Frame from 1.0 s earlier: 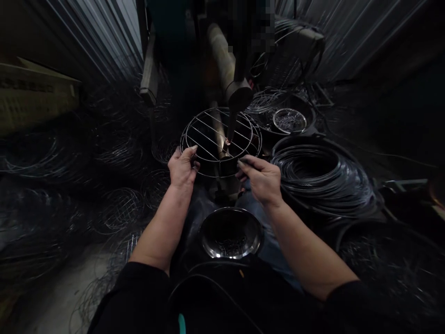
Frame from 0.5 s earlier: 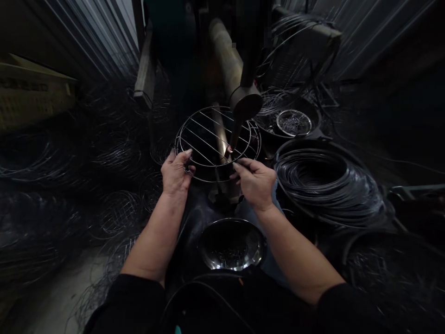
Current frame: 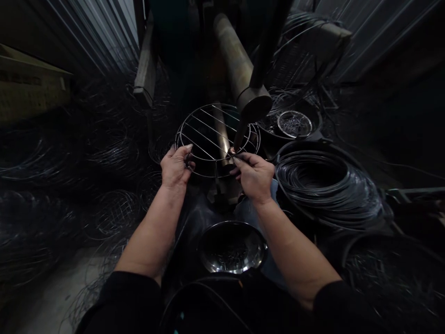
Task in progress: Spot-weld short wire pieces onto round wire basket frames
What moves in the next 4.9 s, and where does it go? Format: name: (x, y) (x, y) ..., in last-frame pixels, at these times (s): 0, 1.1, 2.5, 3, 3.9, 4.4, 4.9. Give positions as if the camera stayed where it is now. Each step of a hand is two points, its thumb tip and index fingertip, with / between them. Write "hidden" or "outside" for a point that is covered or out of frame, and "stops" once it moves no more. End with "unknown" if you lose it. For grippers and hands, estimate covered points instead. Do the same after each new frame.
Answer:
round wire basket frame: (218, 138) (224, 142) (225, 144) (223, 145) (225, 147) (219, 141) (219, 138)
short wire piece: hidden hidden (236, 246) (267, 219) (242, 176) (231, 164) (232, 160)
left hand: (193, 146)/(181, 148) (193, 142)/(187, 146) (195, 147)/(186, 151) (195, 153)/(184, 153) (200, 157)/(188, 157) (198, 152)/(186, 150) (198, 147)/(185, 146)
right hand: (235, 157)/(233, 156) (234, 163)/(235, 163) (239, 251)/(237, 246) (271, 224)/(270, 221) (249, 180)/(243, 179) (234, 165)/(232, 161) (235, 164)/(233, 162)

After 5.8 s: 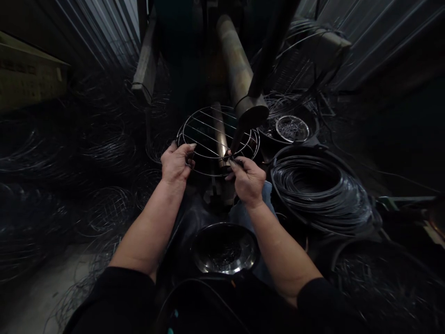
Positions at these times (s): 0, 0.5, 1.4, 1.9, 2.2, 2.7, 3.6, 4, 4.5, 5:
round wire basket frame: (218, 139) (219, 138) (221, 139) (221, 138) (223, 147) (224, 153) (223, 149) (221, 140) stops
short wire piece: hidden hidden hidden (265, 221) (246, 206) (239, 199) (232, 174) (227, 163) (230, 163) (230, 159)
left hand: (194, 144)/(182, 140) (188, 133)/(180, 133) (190, 129)/(184, 128) (190, 129)/(183, 128) (193, 145)/(182, 144) (197, 156)/(184, 154) (199, 152)/(185, 151) (196, 144)/(183, 145) (196, 142)/(185, 141) (196, 140)/(184, 136)
right hand: (232, 162)/(230, 160) (257, 194)/(254, 191) (263, 223)/(264, 217) (261, 225)/(269, 225) (249, 210)/(254, 205) (239, 200)/(253, 197) (232, 177)/(229, 175) (229, 164)/(227, 165) (232, 164)/(232, 165) (232, 159)/(231, 160)

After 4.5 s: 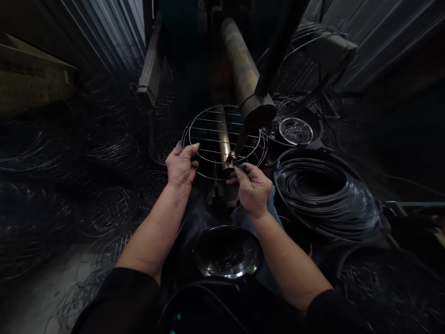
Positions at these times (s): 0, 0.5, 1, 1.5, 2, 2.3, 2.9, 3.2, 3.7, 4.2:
short wire piece: hidden hidden hidden hidden hidden (245, 179) (228, 173) (230, 172) (233, 170) (233, 164)
left hand: (200, 144)/(188, 143) (200, 143)/(188, 138) (199, 143)/(187, 142) (195, 134)/(186, 128) (200, 126)/(194, 127) (194, 141)/(184, 135) (195, 144)/(183, 138) (194, 145)/(182, 139) (195, 144)/(183, 138) (194, 140)/(182, 134)
right hand: (236, 167)/(235, 167) (235, 161)/(234, 162) (234, 161)/(234, 164) (267, 219)/(264, 214) (271, 222)/(271, 217) (248, 186)/(247, 182) (231, 177)/(229, 177) (233, 173)/(230, 172) (236, 174)/(235, 172) (237, 169)/(235, 167)

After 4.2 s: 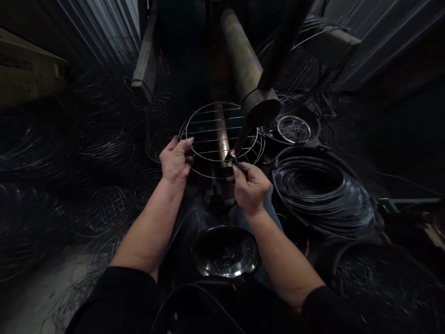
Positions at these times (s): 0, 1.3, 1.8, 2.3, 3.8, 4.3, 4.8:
round wire basket frame: (222, 139) (223, 141) (225, 141) (212, 146) (221, 148) (219, 145) (219, 144)
short wire piece: hidden hidden hidden (222, 262) (234, 175) (225, 173) (228, 173)
left hand: (192, 138)/(179, 132) (194, 137)/(184, 141) (194, 127)/(186, 131) (187, 151)/(175, 147) (197, 158)/(185, 158) (196, 154)/(183, 153) (196, 154)/(183, 152)

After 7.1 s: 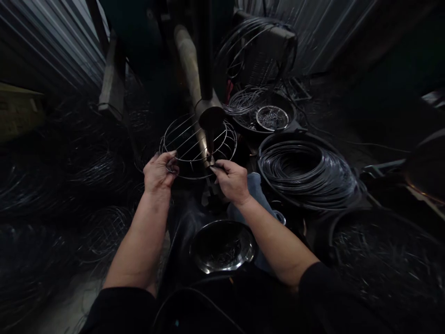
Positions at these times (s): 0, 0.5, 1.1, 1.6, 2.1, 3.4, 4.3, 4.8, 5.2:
short wire piece: hidden hidden hidden (218, 207) (210, 164) (208, 161) (211, 164) (211, 163) hidden
left hand: (175, 152)/(163, 155) (176, 150)/(168, 154) (173, 148)/(166, 151) (173, 159)/(161, 159) (171, 156)/(161, 156) (172, 153)/(161, 150) (175, 150)/(163, 152) (176, 150)/(165, 154) (166, 135)/(162, 140)
right hand: (214, 166)/(210, 164) (214, 166)/(212, 166) (228, 253)/(226, 258) (221, 212)/(213, 212) (211, 163)/(209, 163) (211, 162)/(211, 161) (212, 165)/(212, 163) (210, 164)/(211, 165) (218, 246)/(212, 249)

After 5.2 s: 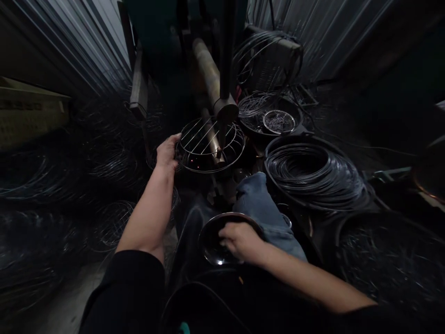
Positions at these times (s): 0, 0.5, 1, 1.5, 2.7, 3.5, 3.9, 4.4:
round wire basket frame: (210, 144) (206, 148) (203, 150) (203, 150) (210, 152) (205, 146) (207, 144) (208, 143)
short wire piece: hidden hidden (276, 217) (274, 208) (227, 174) (220, 162) (220, 159) (220, 156)
left hand: (181, 133)/(177, 137) (182, 148)/(173, 148) (179, 156)/(169, 156) (180, 155)/(169, 157) (191, 160)/(177, 157) (188, 153)/(176, 149) (189, 151)/(176, 146) (189, 149)/(172, 144)
right hand: (226, 236)/(221, 238) (233, 250)/(228, 253) (269, 221)/(272, 219) (268, 212)/(275, 204) (230, 175)/(231, 175) (221, 162)/(221, 162) (222, 160)/(222, 160) (222, 157)/(221, 158)

